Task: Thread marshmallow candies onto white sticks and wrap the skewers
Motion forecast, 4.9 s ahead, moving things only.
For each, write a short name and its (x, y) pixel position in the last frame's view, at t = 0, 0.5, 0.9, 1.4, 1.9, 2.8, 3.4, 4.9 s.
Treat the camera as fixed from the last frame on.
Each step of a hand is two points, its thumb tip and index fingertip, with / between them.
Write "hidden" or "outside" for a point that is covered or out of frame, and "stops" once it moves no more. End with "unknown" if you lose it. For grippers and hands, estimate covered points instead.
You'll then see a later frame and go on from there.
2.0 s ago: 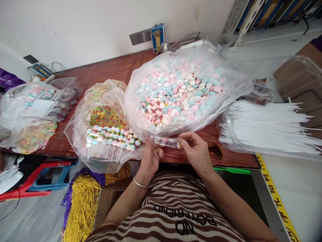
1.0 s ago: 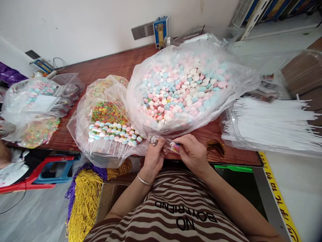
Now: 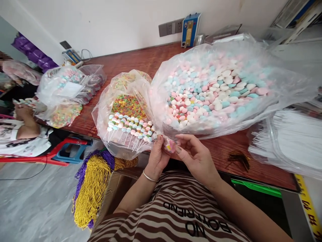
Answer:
clear printed candy wrapper: (165, 142) (163, 144) (103, 152) (101, 149) (140, 133) (154, 131) (160, 133) (167, 131)
pastel marshmallow skewer: hidden hidden (126, 125) (120, 123) (170, 137) (185, 148) (184, 150) (179, 146)
left hand: (161, 133)/(163, 136) (159, 139)/(159, 142) (99, 147)/(103, 153) (96, 143)/(101, 150) (135, 126)/(137, 132) (149, 125)/(149, 128) (160, 127)/(158, 128) (174, 123)/(172, 122)
right hand: (176, 147)/(176, 138) (170, 147)/(166, 146) (136, 145)/(135, 144) (121, 132)/(122, 137) (186, 154)/(177, 149) (210, 167)/(199, 160) (208, 165)/(199, 166) (194, 162)/(189, 163)

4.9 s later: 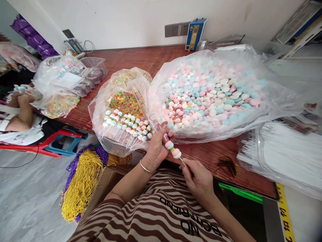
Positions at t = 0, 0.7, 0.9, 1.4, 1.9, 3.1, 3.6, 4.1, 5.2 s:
clear printed candy wrapper: (161, 131) (167, 134) (167, 134) (164, 136) (167, 133) (173, 142) (176, 135) (173, 139) (180, 132)
pastel marshmallow skewer: (171, 147) (175, 145) (175, 144) (172, 145) (175, 146) (178, 146) (179, 141) (176, 145) (183, 134)
left hand: (168, 124)/(167, 123) (170, 124)/(174, 128) (171, 125)/(176, 129) (159, 119)/(161, 117) (172, 122)/(173, 124) (162, 116)/(172, 118) (177, 122)/(181, 125) (171, 120)/(175, 124) (198, 146)/(200, 143)
right hand: (184, 164)/(179, 164) (185, 161)/(181, 160) (186, 162)/(181, 156) (186, 159)/(181, 163) (184, 160)/(181, 160) (187, 158)/(184, 168) (185, 152)/(181, 151) (182, 157)/(180, 165) (193, 148)/(189, 157)

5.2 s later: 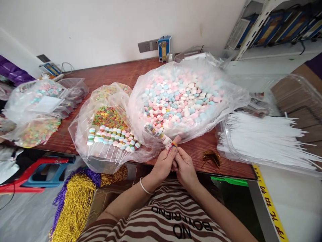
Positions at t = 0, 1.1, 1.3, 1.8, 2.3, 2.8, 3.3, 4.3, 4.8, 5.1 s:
clear printed candy wrapper: (161, 137) (171, 135) (173, 136) (142, 135) (160, 141) (165, 140) (168, 140) (173, 146) (190, 150) (190, 148)
pastel marshmallow skewer: (163, 138) (172, 138) (174, 139) (143, 136) (161, 143) (165, 142) (168, 141) (172, 148) (188, 150) (189, 148)
gold twist tie: hidden hidden hidden hidden hidden hidden (206, 154) (204, 153) (177, 148) (175, 145)
left hand: (178, 147)/(182, 144) (175, 149)/(179, 142) (177, 151)/(179, 146) (156, 147)/(154, 149) (168, 154)/(167, 158) (170, 154)/(169, 156) (173, 152)/(170, 154) (169, 154)/(170, 157) (176, 154)/(176, 158) (176, 153)/(178, 150)
right hand: (174, 150)/(173, 159) (178, 148)/(174, 153) (174, 151)/(172, 158) (214, 165)/(210, 164) (207, 164)/(207, 167) (207, 165)/(208, 169) (205, 158)/(205, 158) (202, 158)/(199, 160) (178, 152)/(179, 157) (179, 152)/(180, 156)

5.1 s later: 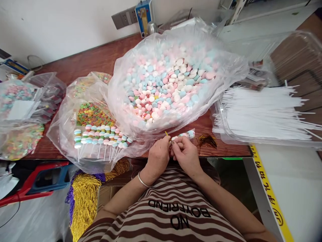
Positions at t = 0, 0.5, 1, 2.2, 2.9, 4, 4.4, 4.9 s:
clear printed candy wrapper: (184, 136) (182, 129) (172, 127) (169, 149) (172, 138) hidden hidden hidden
pastel marshmallow skewer: (182, 136) (180, 131) (171, 129) (168, 158) (172, 138) hidden hidden hidden
gold twist tie: (168, 135) (171, 140) (171, 141) (168, 173) (177, 140) hidden hidden hidden
clear printed candy wrapper: hidden hidden hidden hidden hidden hidden (262, 54) (247, 49)
left hand: (169, 144)/(171, 140) (173, 140)/(172, 141) (172, 137)/(168, 140) (142, 141)/(179, 160) (148, 152)/(183, 178) (132, 185)/(128, 191) (165, 172)/(173, 164) (167, 169)/(173, 160)
right hand: (172, 142)/(174, 146) (174, 143)/(173, 142) (174, 142)/(175, 137) (173, 174)/(172, 179) (177, 146)/(175, 151) (168, 190)/(162, 185) (261, 62)/(269, 76) (255, 38)/(255, 40)

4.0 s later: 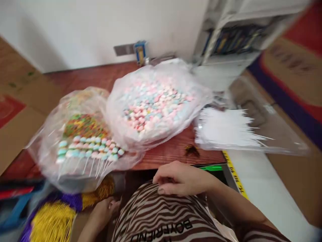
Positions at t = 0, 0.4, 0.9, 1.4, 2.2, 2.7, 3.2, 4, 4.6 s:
clear printed candy wrapper: hidden (220, 89) (213, 84) (165, 143) (137, 156) (136, 154) (138, 155) stops
left hand: (121, 202)/(116, 210) (157, 181)/(164, 173) (159, 179)/(164, 170) (157, 143)/(163, 138) (141, 152)/(140, 155) (140, 151)/(140, 152) (133, 149)/(135, 154) (139, 152)/(137, 151) (142, 151)/(140, 153)
right hand: (160, 194)/(155, 190) (221, 93)/(226, 102) (215, 78)/(216, 79) (165, 150)/(167, 147) (145, 153)/(150, 159) (144, 151)/(146, 151) (147, 150)/(147, 155) (146, 149)/(151, 157) (144, 150)/(154, 157)

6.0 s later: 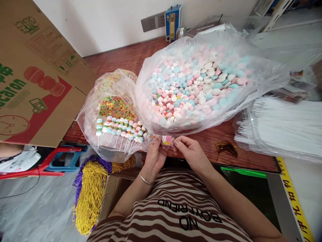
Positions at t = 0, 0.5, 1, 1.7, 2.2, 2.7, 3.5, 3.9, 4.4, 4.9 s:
clear printed candy wrapper: (160, 140) (162, 141) (163, 141) (130, 147) (92, 166) (91, 159) (135, 134) (139, 135) (144, 138) (150, 135)
pastel marshmallow skewer: hidden hidden hidden (111, 126) (111, 126) (106, 124) (165, 138) (169, 145) (171, 148) (172, 143)
left hand: (160, 136)/(161, 142) (161, 137)/(162, 142) (163, 137)/(161, 138) (122, 138)/(125, 145) (85, 163)/(90, 167) (86, 155)/(90, 160) (129, 129)/(132, 136) (135, 130)/(135, 134) (142, 131)/(143, 135) (153, 129)/(151, 133)
right hand: (173, 140)/(175, 149) (171, 142)/(173, 147) (173, 143)/(172, 140) (161, 144)/(158, 144) (121, 142)/(122, 147) (111, 136)/(113, 140) (186, 150)/(177, 142) (195, 155)/(182, 150) (194, 154)/(191, 157) (191, 153)/(193, 162)

